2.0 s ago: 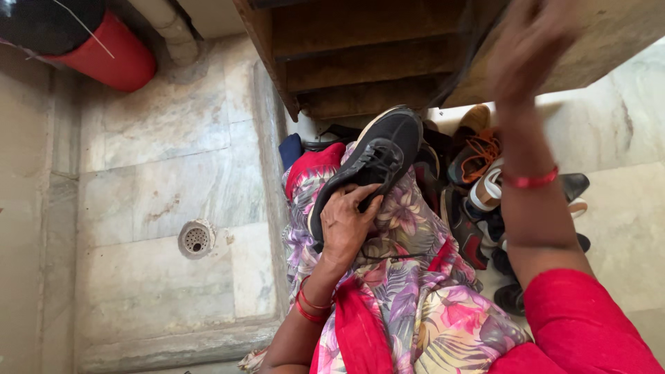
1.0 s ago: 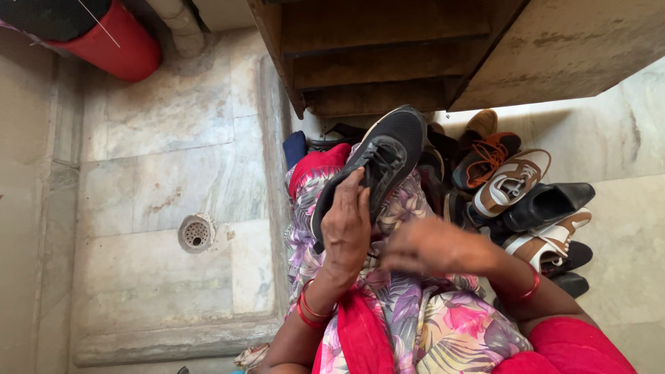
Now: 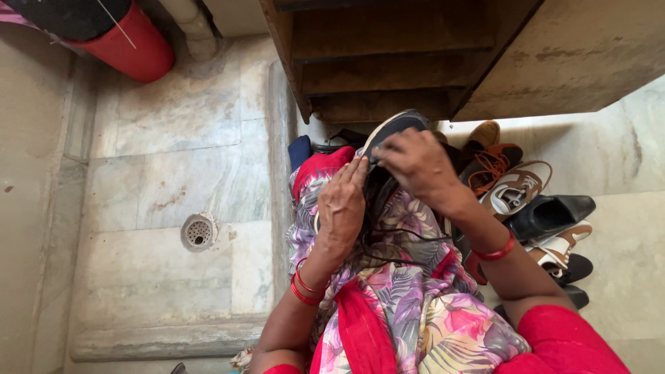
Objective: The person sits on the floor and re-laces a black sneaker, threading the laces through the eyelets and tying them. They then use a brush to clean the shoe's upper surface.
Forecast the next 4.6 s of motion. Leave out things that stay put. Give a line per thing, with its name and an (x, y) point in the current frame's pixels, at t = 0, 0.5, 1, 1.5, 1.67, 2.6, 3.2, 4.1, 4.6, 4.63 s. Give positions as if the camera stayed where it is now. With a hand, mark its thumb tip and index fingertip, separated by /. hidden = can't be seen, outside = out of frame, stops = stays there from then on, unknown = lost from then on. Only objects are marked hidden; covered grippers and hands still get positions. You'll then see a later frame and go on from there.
black shoelace: (382, 182) (387, 177) (393, 165) (396, 156) (392, 167) (392, 163) (393, 164) (393, 166) (398, 163) (396, 162)
left hand: (353, 182)/(361, 156) (353, 185)/(361, 155) (354, 184)/(361, 157) (354, 186)/(365, 158) (356, 184)/(366, 156) (357, 171)/(355, 155) (376, 192)/(370, 189) (379, 188)/(369, 181) (384, 191)/(375, 184) (384, 191)/(375, 185)
right hand: (384, 161)/(379, 149) (398, 155)/(386, 141) (480, 107)/(480, 93) (492, 93)/(478, 84) (486, 102)/(475, 81) (441, 156)/(441, 141) (397, 163)/(395, 157) (408, 173)/(407, 170) (431, 150)/(435, 149) (430, 153)/(438, 148)

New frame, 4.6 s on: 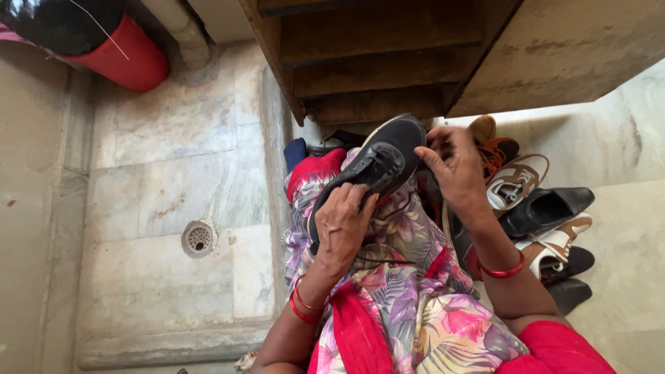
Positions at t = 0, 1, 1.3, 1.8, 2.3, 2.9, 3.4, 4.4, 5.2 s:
black shoelace: (384, 165) (387, 163) (427, 162) (389, 165) (380, 177) (369, 191) (377, 170) (382, 180) (421, 161)
left hand: (375, 195)/(365, 189) (377, 195)/(368, 187) (369, 193)/(358, 186) (372, 192)/(363, 186) (375, 192)/(363, 187) (346, 171)/(353, 154) (348, 171)/(357, 153) (356, 175)/(366, 155) (347, 177)/(360, 158)
right hand: (418, 155)/(426, 149) (402, 187)/(399, 177) (533, 139)/(539, 125) (413, 173)/(405, 168) unknown

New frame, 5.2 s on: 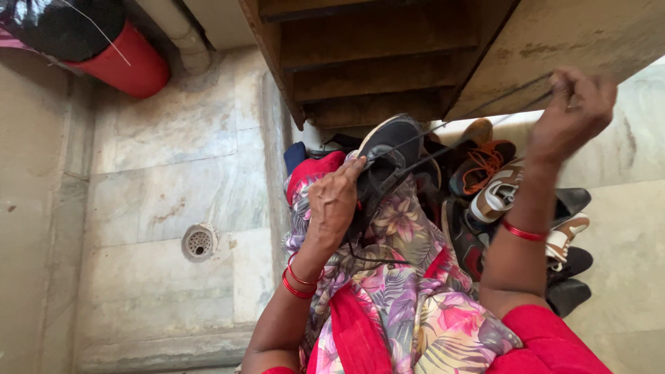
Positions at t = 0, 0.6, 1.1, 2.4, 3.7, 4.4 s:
black sneaker: (378, 177) (376, 176) (359, 177) (365, 191) (368, 199) (365, 193)
black shoelace: (421, 161) (392, 168) (366, 192) (386, 193) (396, 173) (374, 175)
left hand: (347, 175)/(361, 157) (353, 170)/(365, 153) (341, 165)/(338, 149) (376, 195)/(388, 166) (378, 180)/(392, 152) (350, 181)/(352, 171)
right hand: (541, 95)/(534, 83) (523, 114)/(523, 99) (575, 137)/(591, 132) (396, 196)/(387, 187) (416, 173)/(412, 162) (378, 194)/(401, 180)

